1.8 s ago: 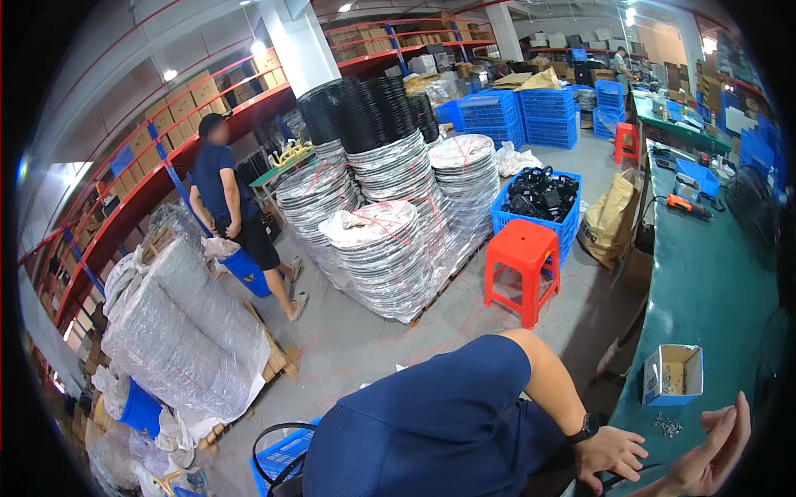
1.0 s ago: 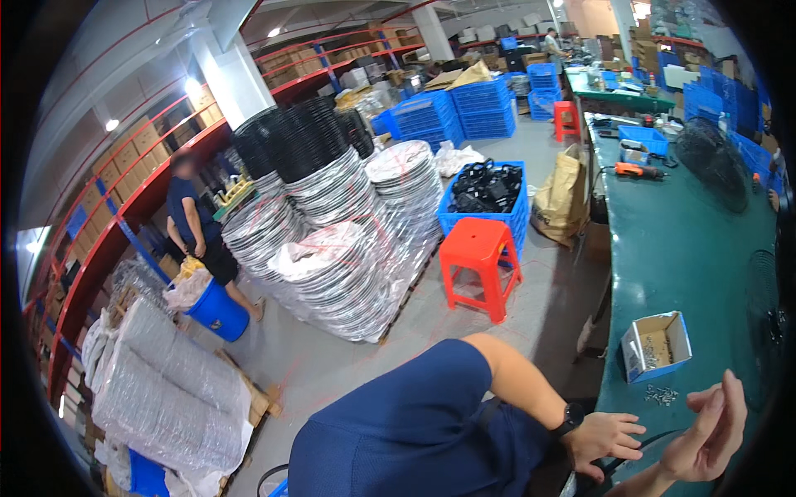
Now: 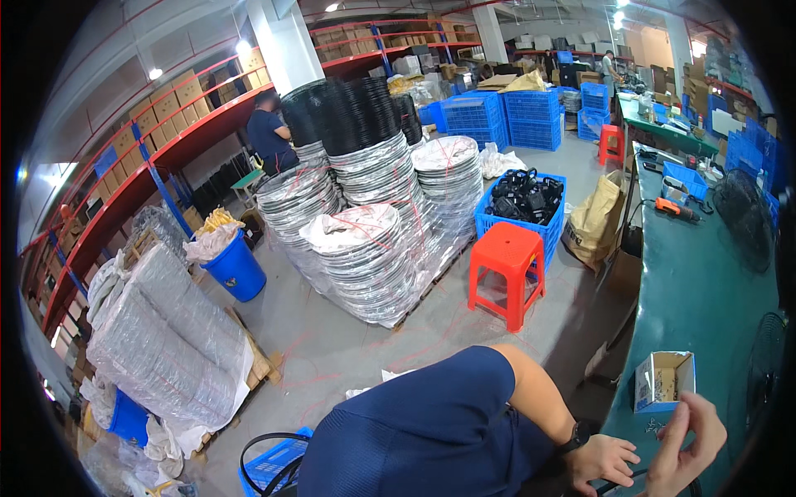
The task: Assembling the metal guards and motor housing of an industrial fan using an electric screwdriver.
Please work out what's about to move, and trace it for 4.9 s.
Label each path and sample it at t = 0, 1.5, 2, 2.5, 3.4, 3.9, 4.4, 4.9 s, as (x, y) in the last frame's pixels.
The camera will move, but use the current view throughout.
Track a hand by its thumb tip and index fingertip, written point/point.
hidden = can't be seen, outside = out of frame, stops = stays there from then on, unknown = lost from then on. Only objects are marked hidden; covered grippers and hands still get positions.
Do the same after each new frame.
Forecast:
black fan rim ring: (647, 488) (647, 488) (647, 488) (647, 488) outside outside outside outside
left hand: outside/(626, 488) outside (585, 489)/(623, 481) (591, 486)/(625, 479) unknown
right hand: (680, 413)/(689, 395) (651, 453)/(663, 438) (594, 419)/(610, 426) unknown

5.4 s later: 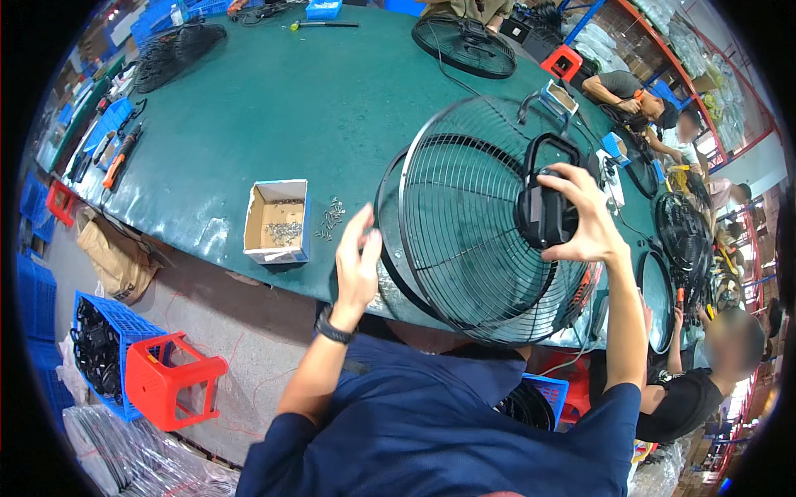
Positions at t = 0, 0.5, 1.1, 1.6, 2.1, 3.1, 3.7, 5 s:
black wire fan guard with motor housing: (500, 221) (470, 225) (473, 232) (479, 237) (485, 239) (469, 231) (480, 249) (467, 231)
black fan rim ring: (466, 231) (468, 233) (472, 235) (477, 240) (483, 241) (465, 233) (478, 252) (465, 234)
left hand: (375, 231)/(369, 206) (402, 277)/(380, 237) (388, 286)/(374, 230) (383, 288)/(372, 221) (378, 276)/(369, 218) (398, 260)/(399, 209) (188, 455)/(161, 437) (326, 257)/(334, 243)
right hand: (551, 253)/(544, 180) (507, 237)/(495, 180) (564, 240)/(571, 225) (550, 247)/(560, 232) (544, 248)/(556, 233) (526, 229)/(542, 216) (572, 253)/(572, 240) (587, 298)/(606, 295)

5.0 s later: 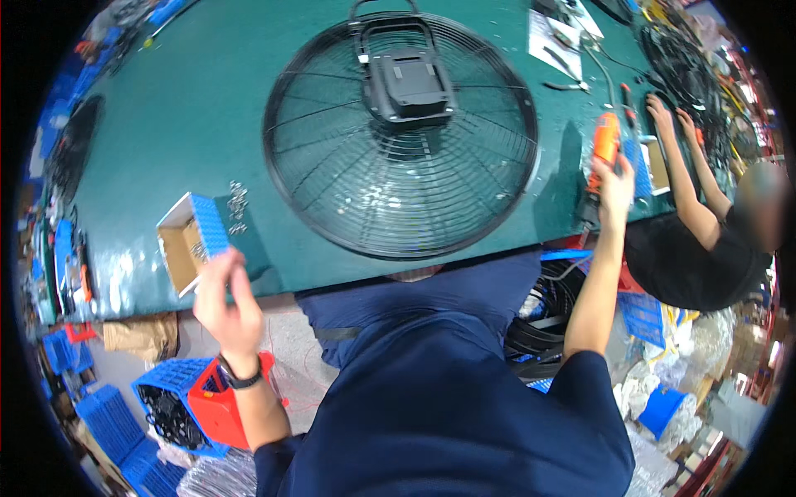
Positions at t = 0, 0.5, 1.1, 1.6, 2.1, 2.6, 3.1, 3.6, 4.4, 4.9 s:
orange electric screwdriver: (602, 162) (658, 219) (638, 197) (633, 216) (644, 233) (669, 310) (601, 327) (598, 327) (571, 309) (545, 252)
handful of small silver screws: hidden hidden (215, 251) (165, 259) (160, 270) (192, 275) (420, 298) (427, 306) (440, 288) hidden
small silver screw: hidden hidden hidden hidden hidden (199, 249) (449, 278) (450, 281) (452, 257) (451, 254)
left hand: (233, 268)/(230, 251) (221, 239)/(213, 216) (214, 247)/(216, 239) (156, 254)/(160, 249) (149, 265)/(153, 265) (183, 266)/(185, 252) (422, 281)/(432, 280) (433, 284)/(446, 290) (441, 262)/(455, 267) (437, 258)/(450, 271)
right hand: (593, 159)/(616, 151) (640, 194)/(651, 180) (618, 175)/(632, 167) (625, 190)/(634, 187) (633, 206)/(647, 195) (660, 307)/(684, 272) (597, 348)/(647, 276) (589, 346)/(637, 274) (526, 304)/(581, 250) (485, 250)/(540, 194)

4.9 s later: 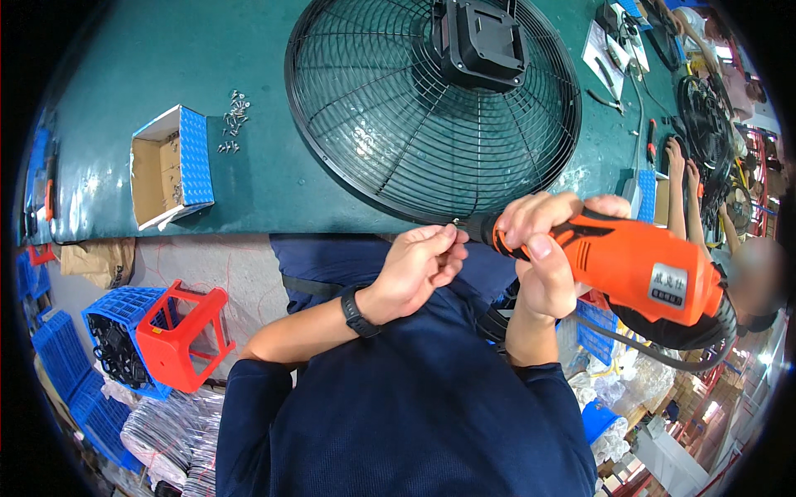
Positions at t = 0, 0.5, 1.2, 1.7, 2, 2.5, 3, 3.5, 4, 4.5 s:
black wire fan guard with motor housing: (434, 94) (434, 94) (434, 94) (457, 93) (449, 94) (473, 101) (475, 97) (464, 90) (442, 84) (442, 84)
black fan rim ring: (433, 98) (433, 98) (433, 98) (454, 95) (448, 96) (473, 103) (476, 99) (465, 93) (443, 87) (443, 87)
orange electric screwdriver: (603, 257) (588, 261) (599, 179) (576, 165) (569, 226) (568, 203) (562, 204) (557, 196) (539, 194) (612, 258)
small silver screw: (456, 222) (447, 215) (325, 138) stops
left hand: (450, 224)/(460, 241) (431, 230)/(429, 208) (329, 195)/(317, 165) (301, 136)/(296, 119) (314, 51)/(312, 37) (446, 233)/(462, 188) (449, 228)/(462, 186) (311, 178)/(287, 149) (294, 124)/(299, 112) (399, 235)/(407, 232)
right hand: (544, 236)/(607, 199) (515, 245)/(584, 212) (599, 161)/(601, 143) (560, 157)/(562, 155) (554, 223)/(560, 198) (561, 197)/(564, 171) (555, 199)/(555, 174) (543, 189)/(549, 181) (518, 200)/(524, 182) (574, 260)/(608, 227)

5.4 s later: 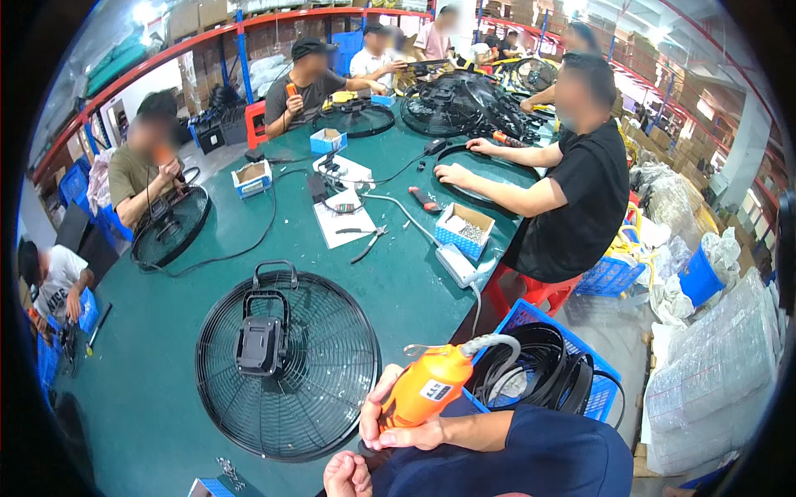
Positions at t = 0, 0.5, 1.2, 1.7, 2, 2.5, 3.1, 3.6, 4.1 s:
orange electric screwdriver: (418, 398) (423, 426) (418, 438) (407, 430) (399, 446) (369, 431) (373, 440) (380, 333) (376, 310)
small silver screw: hidden hidden (377, 460) (381, 457) (364, 439) (361, 436) hidden hidden hidden
left hand: (348, 459)/(351, 461) (366, 451)/(373, 450) (364, 459)/(376, 462) (368, 455)/(379, 457) (360, 443)/(370, 440) (361, 440)/(372, 442) (346, 459)/(358, 449) (319, 473)/(325, 467) (287, 471)/(287, 469)
right hand: (382, 441)/(377, 399) (418, 456)/(406, 402) (425, 457)/(410, 400) (409, 450)/(396, 393) (390, 460)/(381, 412) (358, 449)/(345, 407) (333, 458)/(321, 447) (359, 351)/(359, 322) (363, 325)/(365, 312)

